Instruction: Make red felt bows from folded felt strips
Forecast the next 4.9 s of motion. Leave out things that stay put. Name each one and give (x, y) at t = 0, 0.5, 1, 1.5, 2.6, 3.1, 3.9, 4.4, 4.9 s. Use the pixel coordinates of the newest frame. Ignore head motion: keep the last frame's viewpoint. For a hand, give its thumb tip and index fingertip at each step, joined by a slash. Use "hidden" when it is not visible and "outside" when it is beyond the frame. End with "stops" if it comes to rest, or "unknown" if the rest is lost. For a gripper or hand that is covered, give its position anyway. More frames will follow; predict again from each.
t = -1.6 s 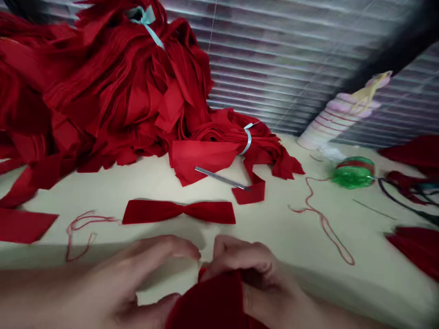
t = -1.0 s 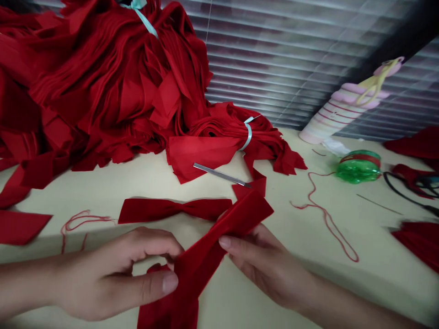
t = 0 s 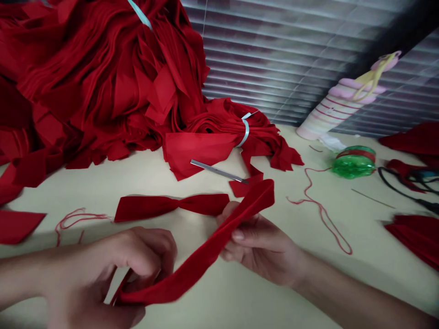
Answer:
long red felt strip: (192, 270) (205, 300) (190, 281) (182, 233) (192, 247) (191, 262) (195, 259) (193, 258) (191, 257)
right hand: (236, 242)/(232, 235) (240, 304)/(240, 324) (225, 294)/(228, 318) (224, 248)/(205, 249) (203, 259)/(205, 256) (208, 258)/(205, 260) (209, 257)/(204, 258) (213, 256)/(207, 259) (216, 250)/(203, 259)

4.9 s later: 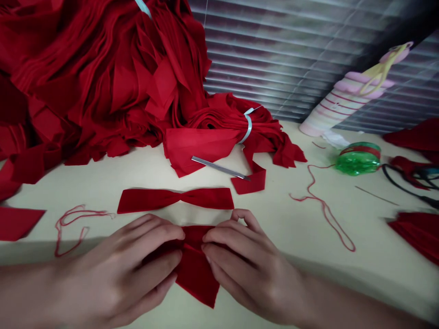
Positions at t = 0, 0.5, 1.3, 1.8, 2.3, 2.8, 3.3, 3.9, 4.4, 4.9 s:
long red felt strip: (193, 254) (193, 253) (188, 243) (185, 243) (187, 246) (191, 240) stops
left hand: (173, 265)/(185, 261) (168, 261)/(183, 265) (141, 262)/(171, 274) (161, 251)/(179, 253) (166, 242)/(181, 235) (168, 252)/(185, 250) (172, 248)/(187, 249) (165, 267)/(186, 265) (170, 263)/(184, 266) (169, 263)/(184, 264)
right hand: (218, 247)/(205, 256) (214, 251)/(204, 256) (210, 255)/(204, 256) (211, 257)/(193, 254) (214, 255)/(207, 262) (213, 253)/(198, 232) (212, 255)/(196, 240) (212, 255)/(197, 249) (213, 254)/(198, 239) (212, 254)/(196, 243)

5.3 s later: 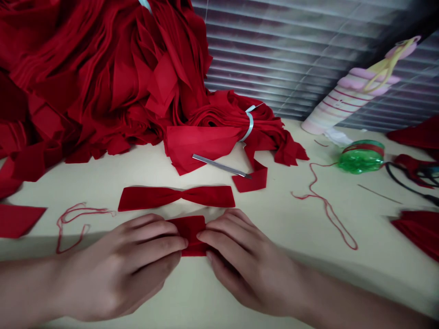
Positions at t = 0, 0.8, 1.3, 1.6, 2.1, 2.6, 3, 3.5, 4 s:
left hand: (169, 258)/(185, 261) (175, 256)/(184, 261) (173, 256)/(183, 261) (174, 255)/(183, 261) (172, 251)/(184, 253) (167, 281)/(181, 276) (175, 320)/(202, 292) (168, 311)/(186, 281) (169, 316)/(185, 282)
right hand: (213, 253)/(197, 242) (213, 254)/(198, 241) (212, 251)/(199, 237) (212, 254)/(205, 239) (211, 253)/(202, 240) (216, 248)/(208, 255) (215, 266)/(200, 257) (213, 264)/(203, 261) (216, 263)/(205, 263)

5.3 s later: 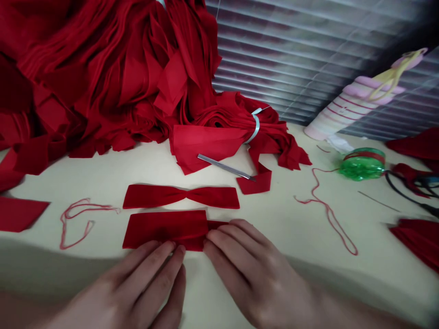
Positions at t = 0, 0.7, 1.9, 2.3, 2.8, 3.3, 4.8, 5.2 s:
right hand: (227, 257)/(204, 249) (227, 265)/(204, 253) (211, 244)/(204, 248) (216, 245)/(203, 250) (215, 245)/(205, 252) (216, 247)/(203, 249) (221, 256)/(202, 247) (219, 255)/(202, 246)

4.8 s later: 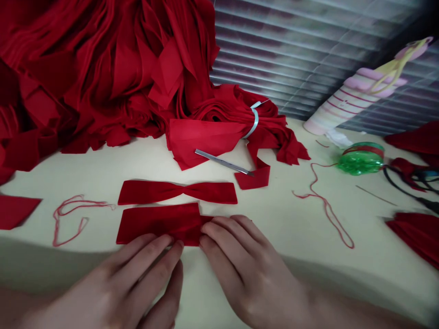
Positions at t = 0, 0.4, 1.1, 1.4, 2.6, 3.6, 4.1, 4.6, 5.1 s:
left hand: (163, 311)/(182, 275) (166, 310)/(182, 273) (166, 312)/(181, 275) (166, 312)/(182, 275) (179, 288)/(192, 234) (176, 284)/(199, 241) (176, 284)/(196, 250) (175, 287)/(195, 258) (174, 286)/(195, 256)
right hand: (218, 251)/(199, 242) (216, 250)/(199, 241) (219, 243)/(201, 241) (218, 241)/(201, 241) (208, 244)/(197, 240) (208, 241)/(208, 246) (206, 241)/(203, 238) (205, 244)/(198, 229) (205, 243)/(198, 232)

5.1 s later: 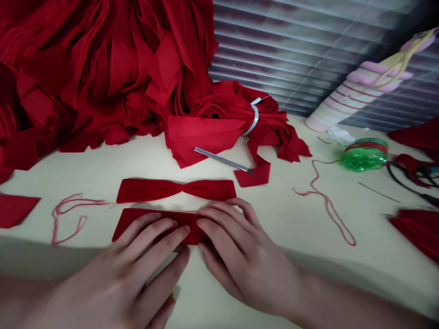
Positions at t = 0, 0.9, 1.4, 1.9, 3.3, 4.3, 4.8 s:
left hand: (173, 284)/(193, 254) (175, 281)/(196, 243) (176, 286)/(199, 241) (177, 282)/(201, 239) (176, 280)/(200, 244) stops

